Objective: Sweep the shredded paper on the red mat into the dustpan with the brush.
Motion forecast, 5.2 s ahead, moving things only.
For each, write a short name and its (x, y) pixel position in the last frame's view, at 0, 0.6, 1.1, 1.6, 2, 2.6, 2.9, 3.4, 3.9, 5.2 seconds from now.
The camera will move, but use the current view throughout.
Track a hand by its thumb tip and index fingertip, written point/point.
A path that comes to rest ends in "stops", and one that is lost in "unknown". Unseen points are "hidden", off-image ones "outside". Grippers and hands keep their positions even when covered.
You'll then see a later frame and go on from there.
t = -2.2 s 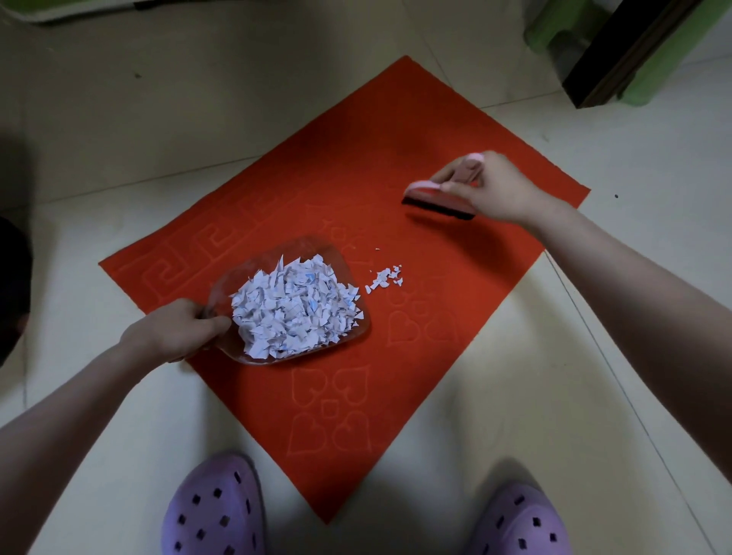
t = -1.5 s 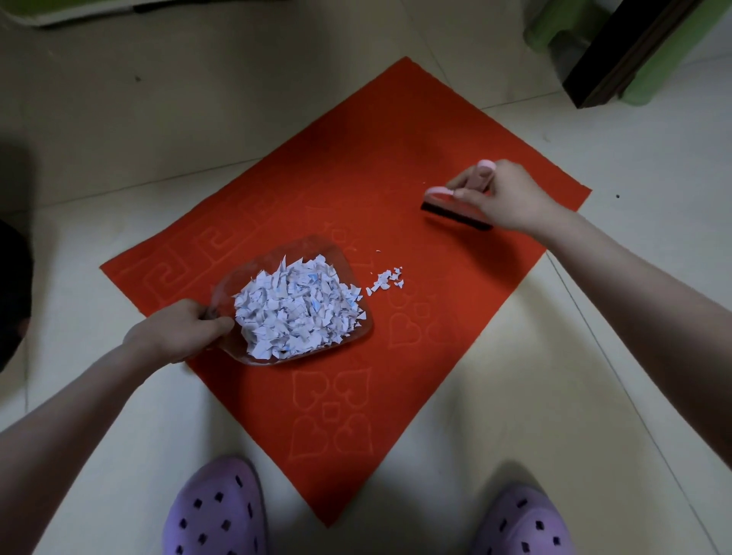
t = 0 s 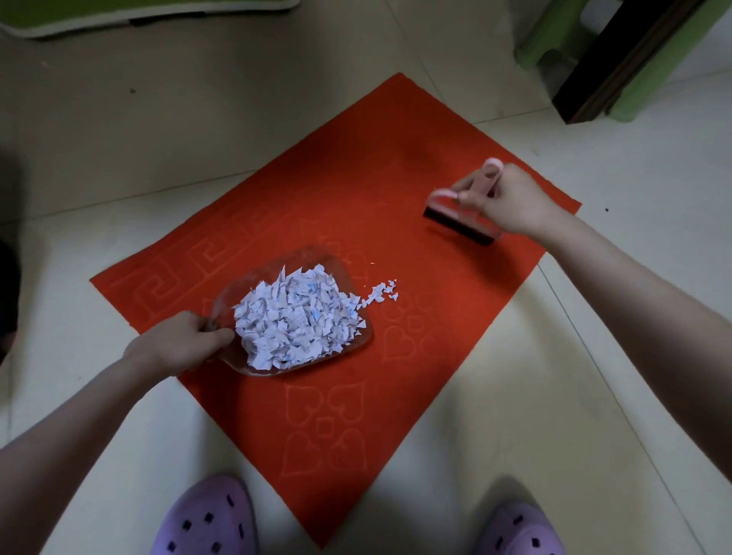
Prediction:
pink hand brush: (467, 211) (471, 187) (476, 172) (412, 229) (490, 181) (438, 193) (416, 194) (438, 167) (462, 194) (426, 254)
right hand: (458, 193)/(450, 193) (484, 157)/(487, 166) (476, 148)/(474, 160) (409, 233)/(402, 227) (486, 174)/(487, 186) (439, 186)/(426, 182) (415, 195)/(409, 195) (440, 164)/(430, 162) (460, 183)/(447, 182) (423, 251)/(414, 240)

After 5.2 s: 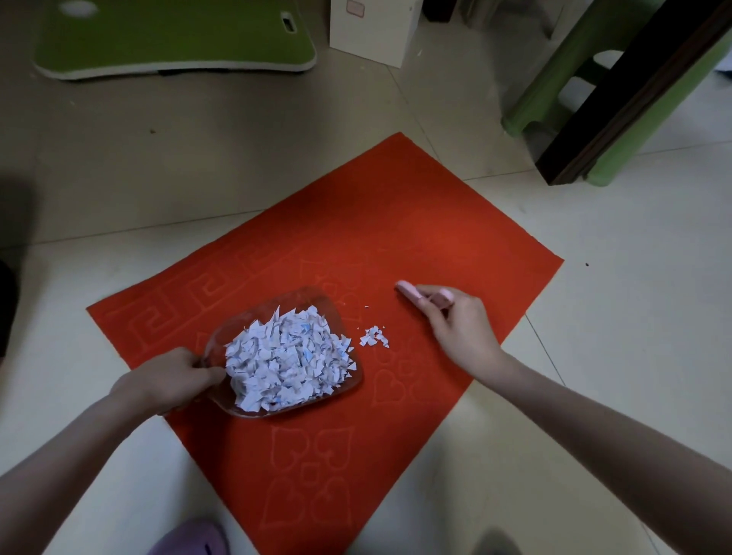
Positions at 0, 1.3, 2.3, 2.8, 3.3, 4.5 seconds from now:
translucent brown dustpan: (282, 354) (284, 350) (280, 355) (295, 341) (308, 313) (248, 366)
pink hand brush: (421, 300) (450, 296) (365, 300) (412, 301) (421, 285) (371, 267)
pile of shredded white paper: (288, 359) (288, 359) (286, 362) (302, 346) (302, 320) (242, 370)
left hand: (219, 377)/(197, 399) (224, 370)/(201, 394) (216, 380)/(199, 402) (236, 382)/(223, 402) (236, 364)/(230, 380) (180, 402)/(155, 426)
right hand: (418, 296)/(409, 286) (444, 291)/(439, 290) (364, 301)/(359, 302) (430, 286)/(426, 268) (422, 280)/(415, 274) (372, 262)/(363, 258)

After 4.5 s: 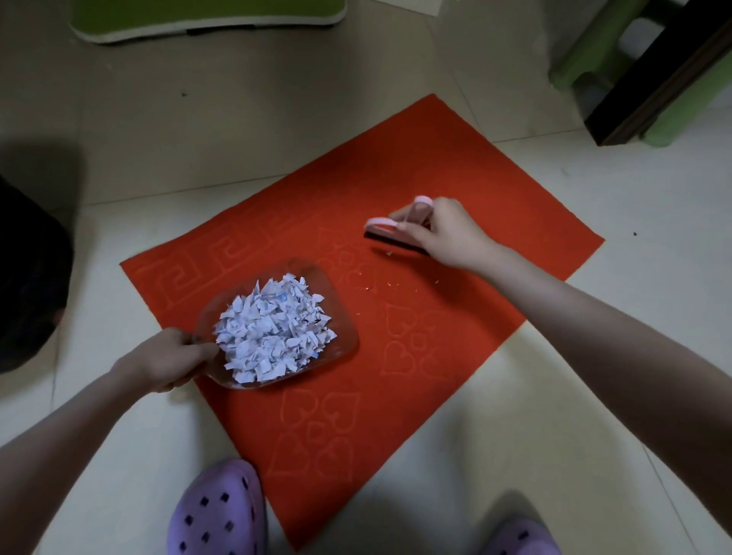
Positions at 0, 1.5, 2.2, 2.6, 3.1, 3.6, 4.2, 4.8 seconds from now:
translucent brown dustpan: (278, 325) (284, 326) (281, 328) (285, 329) (290, 327) stops
pink hand brush: (399, 230) (425, 278) (384, 290) (440, 248) (399, 256) (377, 289) (371, 282) (414, 234)
pile of shredded white paper: (272, 328) (281, 332) (277, 335) (280, 334) (286, 332) stops
left hand: (217, 355)/(195, 374) (224, 355)/(209, 374) (221, 350)/(201, 372) (224, 354)/(206, 374) (231, 350)/(208, 370) (230, 354)/(213, 372) stops
right hand: (400, 225)/(391, 221) (417, 266)/(435, 292) (381, 281)/(384, 293) (444, 228)/(436, 229) (416, 238)/(403, 231) (378, 274)/(364, 271) (382, 268)/(371, 263) (404, 229)/(414, 240)

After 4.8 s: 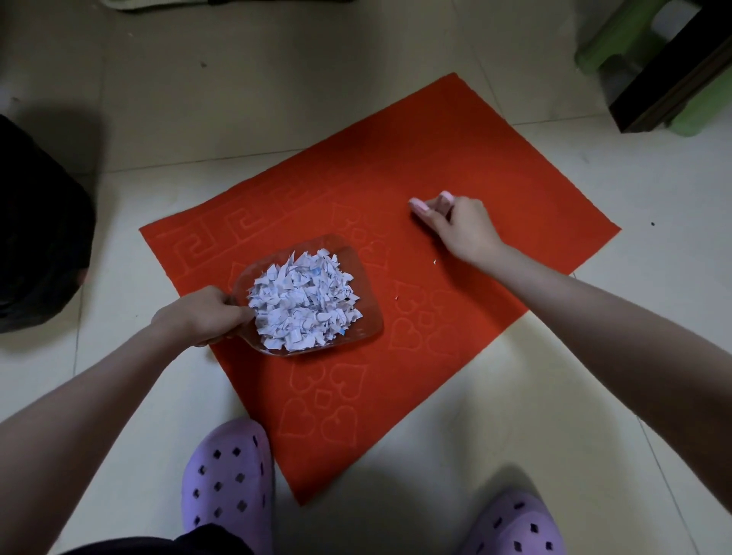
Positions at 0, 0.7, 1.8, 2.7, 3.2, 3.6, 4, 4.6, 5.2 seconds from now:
translucent brown dustpan: (308, 295) (308, 295) (316, 290) (326, 290) (327, 290) (325, 292) (322, 292) stops
pink hand brush: (429, 211) (396, 271) (436, 170) (448, 198) (472, 187) (478, 216) (438, 259) (446, 258) (392, 291)
pile of shredded white paper: (303, 301) (304, 301) (311, 295) (322, 295) (321, 294) (320, 296) (316, 297) stops
left hand: (247, 317)/(232, 333) (250, 318)/(233, 333) (256, 310)/(242, 328) (273, 305)/(251, 324) (270, 305)/(252, 323) (267, 308)/(251, 327) (267, 307)/(242, 327) (262, 312)/(238, 332) (266, 315)/(242, 336)
right hand: (419, 204)/(429, 217) (402, 261)/(389, 256) (437, 167)/(437, 171) (441, 199)/(447, 202) (468, 181)/(472, 190) (481, 206)/(470, 203) (441, 249)/(431, 248) (451, 249)/(438, 246) (399, 282)/(389, 291)

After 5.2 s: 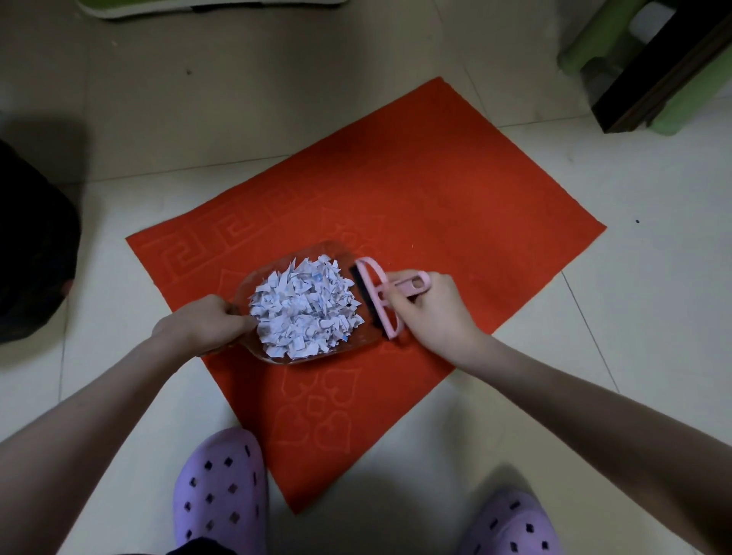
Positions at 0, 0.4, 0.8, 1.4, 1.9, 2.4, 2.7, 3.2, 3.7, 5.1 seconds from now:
translucent brown dustpan: (311, 303) (309, 302) (308, 303) (308, 304) (310, 302) (311, 304) (308, 301) (255, 254) (280, 308) (266, 236)
pink hand brush: (382, 294) (446, 236) (386, 260) (392, 254) (402, 237) (433, 248) (410, 254) (432, 214) (371, 249) (433, 216)
pile of shredded white paper: (305, 308) (304, 307) (303, 309) (302, 308) (304, 307) (304, 308) (302, 306) (258, 258) (276, 312) (266, 241)
left hand: (255, 322)/(232, 343) (254, 321)/(232, 342) (250, 322)/(232, 341) (252, 325)/(228, 345) (250, 323)/(233, 341) (251, 326)/(234, 345) (247, 326)/(230, 346) (210, 312)/(209, 329) (222, 330)/(200, 355) (219, 294)/(219, 310)
right hand: (388, 285)/(378, 294) (452, 223)/(446, 234) (400, 247)/(390, 247) (409, 244)/(399, 240) (400, 238)/(408, 249) (436, 239)/(430, 242) (417, 248)/(406, 242) (427, 206)/(435, 229) (370, 249)/(381, 265) (428, 215)/(422, 213)

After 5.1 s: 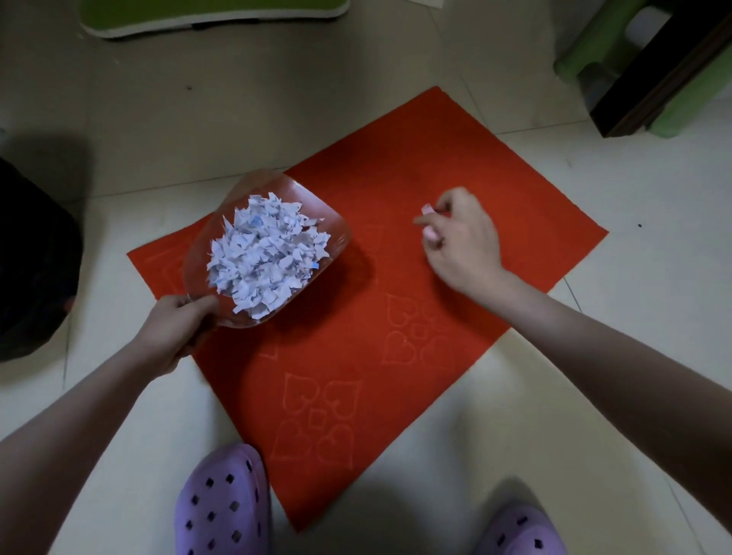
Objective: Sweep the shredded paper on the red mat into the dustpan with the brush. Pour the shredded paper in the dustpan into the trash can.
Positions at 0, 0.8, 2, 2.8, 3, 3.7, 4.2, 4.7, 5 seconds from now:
translucent brown dustpan: (265, 249) (261, 284) (210, 187) outside outside outside outside outside outside
pink hand brush: (431, 227) (394, 255) (345, 151) (15, 127) outside outside outside outside outside
pile of shredded white paper: (265, 254) (249, 267) (157, 107) hidden hidden hidden hidden hidden hidden
left hand: (219, 308)/(218, 325) (215, 327)/(210, 349) (175, 268)/(172, 284) outside outside outside outside outside outside
right hand: (427, 225)/(420, 224) (369, 278)/(362, 281) (316, 72)/(324, 109) outside outside outside outside outside outside

